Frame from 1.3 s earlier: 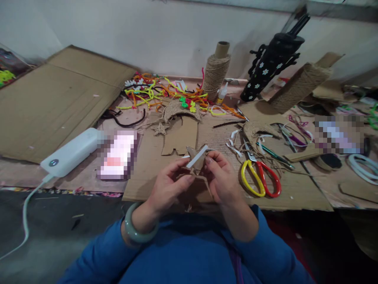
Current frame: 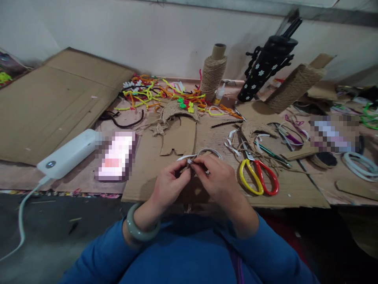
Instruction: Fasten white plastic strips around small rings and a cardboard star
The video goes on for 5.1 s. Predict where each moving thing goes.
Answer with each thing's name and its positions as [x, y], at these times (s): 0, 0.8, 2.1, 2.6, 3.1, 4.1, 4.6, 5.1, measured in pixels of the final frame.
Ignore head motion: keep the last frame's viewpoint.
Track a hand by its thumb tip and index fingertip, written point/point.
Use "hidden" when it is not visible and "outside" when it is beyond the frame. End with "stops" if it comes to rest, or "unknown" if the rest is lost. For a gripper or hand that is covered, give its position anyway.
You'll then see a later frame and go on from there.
left hand: [191, 169]/[199, 165] [189, 171]/[197, 167] [190, 171]/[198, 167] [190, 170]/[198, 168] [189, 169]/[194, 173] [189, 170]/[193, 171] [187, 167]/[191, 169] [189, 168]/[189, 166]
right hand: [193, 164]/[192, 164] [194, 165]/[191, 166] [194, 165]/[191, 166] [196, 164]/[192, 167] [195, 166]/[190, 167] [198, 169]/[194, 170] [198, 168]/[194, 169] [198, 168]/[194, 172]

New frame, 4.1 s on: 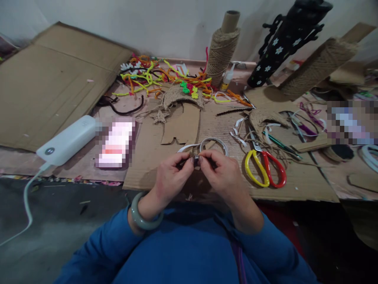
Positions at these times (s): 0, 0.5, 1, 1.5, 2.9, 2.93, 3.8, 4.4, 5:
small cardboard star with white strip: [196, 161] [196, 160] [196, 161] [194, 162] [198, 160] [198, 160] [202, 167] [201, 165] [195, 156]
left hand: [192, 159]/[196, 161] [189, 156]/[194, 159] [191, 158]/[192, 155] [189, 157]/[191, 157] [195, 164]/[201, 160] [195, 164]/[201, 161] [201, 171]/[199, 172] [201, 171]/[196, 175] [192, 161]/[196, 162]
right hand: [201, 158]/[196, 160] [202, 157]/[197, 158] [201, 158]/[196, 162] [198, 161]/[195, 166] [202, 160]/[192, 164] [202, 160]/[193, 163] [207, 154]/[206, 159] [203, 156]/[204, 151] [200, 157]/[210, 155]

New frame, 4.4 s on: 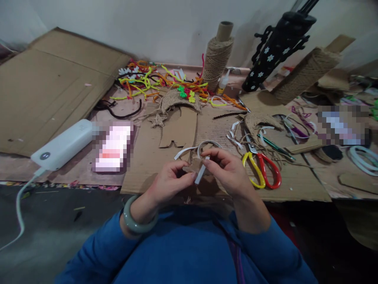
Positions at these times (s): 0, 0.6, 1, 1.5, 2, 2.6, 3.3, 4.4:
small cardboard star with white strip: [198, 168] [193, 159] [193, 157] [190, 161] stops
left hand: [199, 174]/[195, 178] [190, 164]/[194, 165] [189, 163]/[192, 165] [189, 164]/[196, 164] [191, 165]/[196, 167] [190, 167]/[196, 168] [189, 166]/[196, 168] [189, 167]/[194, 172]
right hand: [201, 159]/[202, 154] [197, 160]/[207, 158] [205, 160]/[203, 163] [195, 161]/[193, 162] [195, 162]/[193, 165] stops

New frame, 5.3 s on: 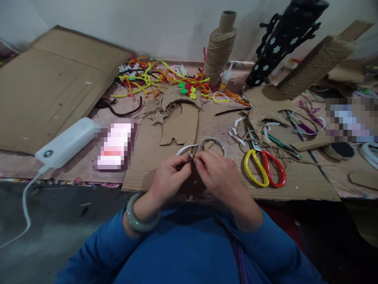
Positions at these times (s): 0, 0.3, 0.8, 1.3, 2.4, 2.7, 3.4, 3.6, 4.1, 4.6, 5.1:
small cardboard star with white strip: [192, 160] [192, 160] [194, 162] [195, 164] [196, 166] [200, 167] [202, 167] [203, 165] [201, 166] stops
left hand: [189, 165]/[196, 169] [190, 162]/[190, 173] [190, 163]/[191, 171] [191, 163]/[193, 173] [193, 164]/[193, 175] [195, 168]/[197, 175] [197, 168]/[202, 168] [197, 166]/[203, 165] [197, 167]/[204, 166] [194, 166]/[199, 164] [195, 166]/[201, 164]
right hand: [197, 157]/[197, 163] [197, 157]/[196, 162] [196, 162]/[196, 164] [199, 162]/[197, 165] [201, 159]/[197, 165] [202, 161]/[201, 168] [201, 164]/[205, 169] [202, 163]/[205, 168] [200, 164]/[201, 166] [200, 165]/[197, 169] [200, 164]/[197, 170]

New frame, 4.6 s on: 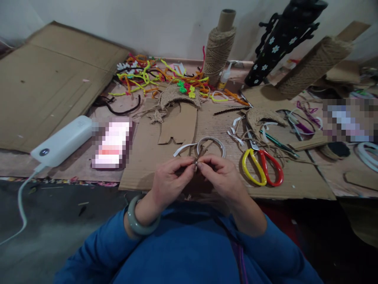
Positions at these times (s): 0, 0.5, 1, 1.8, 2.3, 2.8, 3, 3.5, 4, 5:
small cardboard star with white strip: [196, 164] [197, 164] [195, 163] [193, 163] [191, 164] [190, 163] stops
left hand: [192, 165]/[197, 163] [193, 165]/[199, 163] [191, 164]/[197, 162] [189, 163]/[193, 164] [187, 163]/[191, 162] [187, 162]/[190, 161] [188, 162]/[190, 163] [186, 163]/[189, 162] [186, 163]/[189, 163] [185, 161]/[188, 160]
right hand: [198, 164]/[195, 168] [198, 163]/[195, 169] [197, 163]/[193, 169] [195, 163]/[190, 167] [193, 165]/[188, 168] [192, 163]/[190, 165] stops

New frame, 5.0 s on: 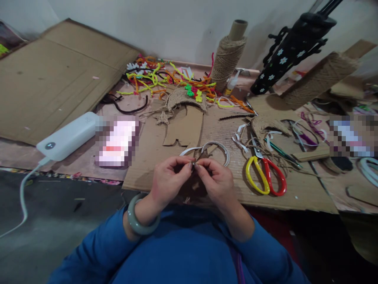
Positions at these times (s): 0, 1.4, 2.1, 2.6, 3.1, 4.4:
small cardboard star with white strip: [193, 166] [199, 167] [197, 171] [199, 162] stops
left hand: [190, 164]/[193, 164] [192, 160]/[192, 163] [186, 159]/[190, 172] [194, 167]/[194, 173] [190, 164]/[196, 164] [194, 168]/[202, 163]
right hand: [196, 166]/[192, 167] [203, 166]/[203, 164] [202, 168]/[200, 165] [209, 159]/[203, 158] [206, 158]/[202, 159] [201, 161]/[199, 163]

